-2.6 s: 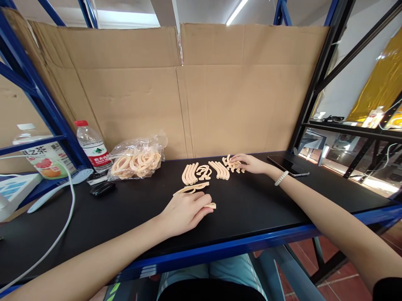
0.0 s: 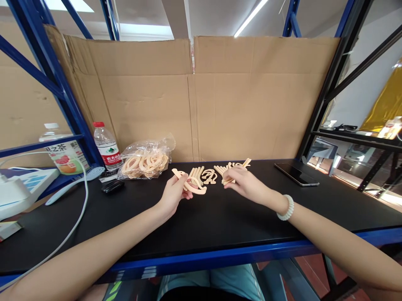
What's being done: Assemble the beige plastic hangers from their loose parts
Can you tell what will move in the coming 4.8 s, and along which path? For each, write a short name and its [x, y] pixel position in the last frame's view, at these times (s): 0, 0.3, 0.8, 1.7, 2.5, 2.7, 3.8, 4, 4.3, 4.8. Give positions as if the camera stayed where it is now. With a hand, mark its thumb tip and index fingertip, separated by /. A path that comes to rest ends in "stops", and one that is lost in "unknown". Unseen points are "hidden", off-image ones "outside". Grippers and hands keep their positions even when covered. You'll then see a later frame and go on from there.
beige curved hanger arm: [187, 184] [191, 188] [192, 188] [198, 188] [210, 197] [205, 195] [181, 211] [186, 207] [193, 197] [199, 195]
beige hanger hook: [195, 181] [198, 184] [200, 184] [222, 190] [236, 219] [223, 216] [197, 213] [199, 207] [207, 192] [222, 191]
beige curved hanger arm: [237, 171] [223, 167] [220, 176] hidden hidden hidden hidden hidden hidden hidden
small beige hanger clip: hidden hidden hidden hidden [215, 179] [221, 182] [227, 167] [240, 159] [235, 166] hidden
left hand: [190, 175]/[190, 181] [194, 177]/[193, 184] [195, 177]/[195, 184] [205, 183]/[200, 181] [216, 197]/[212, 175] [210, 193]/[213, 180] [202, 184]/[200, 194] [201, 182]/[199, 192] [198, 174]/[195, 183] [195, 172]/[193, 180]
right hand: [225, 184]/[225, 186] [225, 177]/[221, 181] [220, 182]/[215, 182] [224, 189]/[220, 180] [214, 180]/[216, 189] [217, 180]/[219, 186] [228, 170]/[226, 173] [240, 161]/[237, 162] [240, 171]/[231, 169] [215, 208]/[219, 207]

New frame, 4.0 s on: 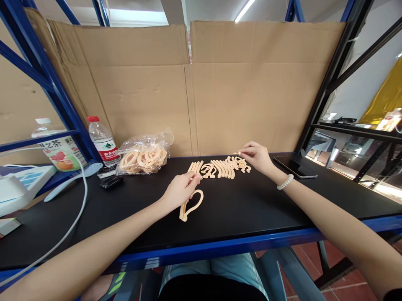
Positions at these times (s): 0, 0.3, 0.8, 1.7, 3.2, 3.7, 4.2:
beige curved hanger arm: [185, 201] [193, 191] [198, 189] [193, 190] [190, 175] stops
beige hanger hook: [198, 201] [206, 185] [221, 185] [220, 189] [203, 170] stops
small beige hanger clip: [239, 153] [234, 160] hidden hidden hidden hidden hidden
left hand: [200, 176]/[198, 186] [197, 168]/[194, 177] [194, 166]/[192, 174] [210, 195]/[206, 199] [189, 181]/[195, 174] stops
right hand: [238, 154]/[236, 155] [239, 164]/[230, 163] [214, 201]/[218, 200] [213, 197]/[221, 195] [205, 171]/[202, 170] unknown

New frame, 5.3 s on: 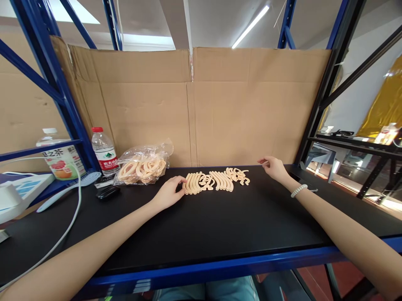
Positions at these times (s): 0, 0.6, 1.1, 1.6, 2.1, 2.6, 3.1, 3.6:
left hand: [185, 188]/[187, 183] [186, 186]/[187, 183] [196, 198]/[200, 185] [196, 200]/[201, 188] [197, 200]/[201, 188] [195, 198]/[199, 187] [200, 197]/[204, 187] [192, 190]/[194, 176]
right hand: [266, 166]/[258, 163] [259, 171]/[252, 169] [204, 192]/[199, 185] [207, 188]/[204, 187] [230, 177]/[225, 171] [235, 183]/[228, 179] [238, 181]/[229, 178] [238, 182]/[230, 177]

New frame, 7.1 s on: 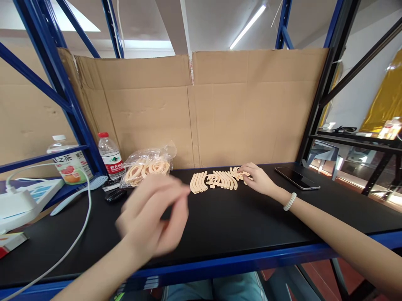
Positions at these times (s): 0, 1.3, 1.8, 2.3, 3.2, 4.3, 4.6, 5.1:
beige curved hanger arm: [192, 184] [192, 184] [192, 184] [192, 184] [192, 184] [182, 179] [180, 179] [179, 179]
right hand: [243, 174]/[237, 174] [237, 173]/[232, 166] [209, 188]/[204, 181] [215, 174]/[210, 166] [237, 168]/[233, 165] [209, 178]/[208, 183] [211, 178]/[208, 182] [214, 164]/[206, 168]

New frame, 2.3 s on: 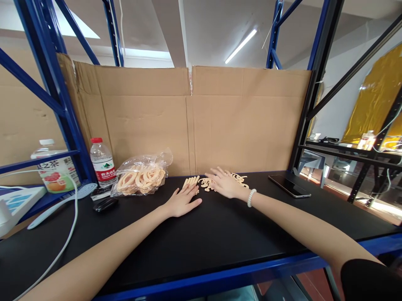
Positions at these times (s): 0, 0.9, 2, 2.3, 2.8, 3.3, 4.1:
beige curved hanger arm: [189, 190] [189, 190] [181, 188] [179, 188] [177, 187] [174, 194] [197, 201]
beige hanger hook: hidden hidden hidden hidden hidden [213, 183] [219, 195]
left hand: [202, 199]/[199, 187] [181, 185]/[185, 181] [187, 192]/[190, 195] [181, 193]/[189, 194] [187, 187]/[183, 182] [170, 199]/[174, 193] [208, 211]/[199, 204]
right hand: [212, 183]/[207, 174] [233, 177]/[230, 173] [206, 186]/[205, 191] [208, 187]/[204, 190] [211, 173]/[203, 176] [228, 188]/[212, 186] [213, 207]/[215, 205]

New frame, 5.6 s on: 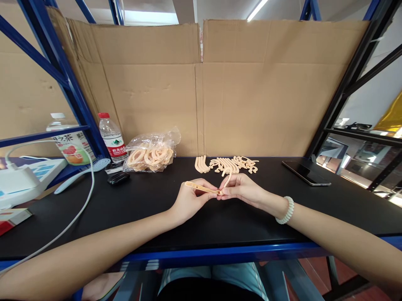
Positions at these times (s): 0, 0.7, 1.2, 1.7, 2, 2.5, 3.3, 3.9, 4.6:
beige curved hanger arm: [201, 187] [201, 184] [198, 177] [200, 179] [197, 177] [196, 175] [192, 174] [191, 175] [189, 175]
beige hanger hook: [225, 181] [227, 178] [228, 176] [212, 176] [213, 171] stops
beige curved hanger arm: hidden hidden hidden hidden hidden [225, 167] [231, 155] [228, 168] [232, 165]
left hand: [219, 194]/[217, 192] [218, 193]/[215, 190] [217, 189]/[212, 185] [222, 191]/[214, 190] [217, 185]/[216, 186] [217, 183]/[216, 184] [214, 183]/[212, 181] stops
right hand: [222, 193]/[221, 191] [218, 192]/[222, 190] [218, 187]/[218, 186] [219, 180]/[216, 179] [229, 169]/[226, 169] [225, 172]/[222, 174] [237, 156]/[236, 154] [229, 169]/[226, 162] [223, 182]/[223, 177]

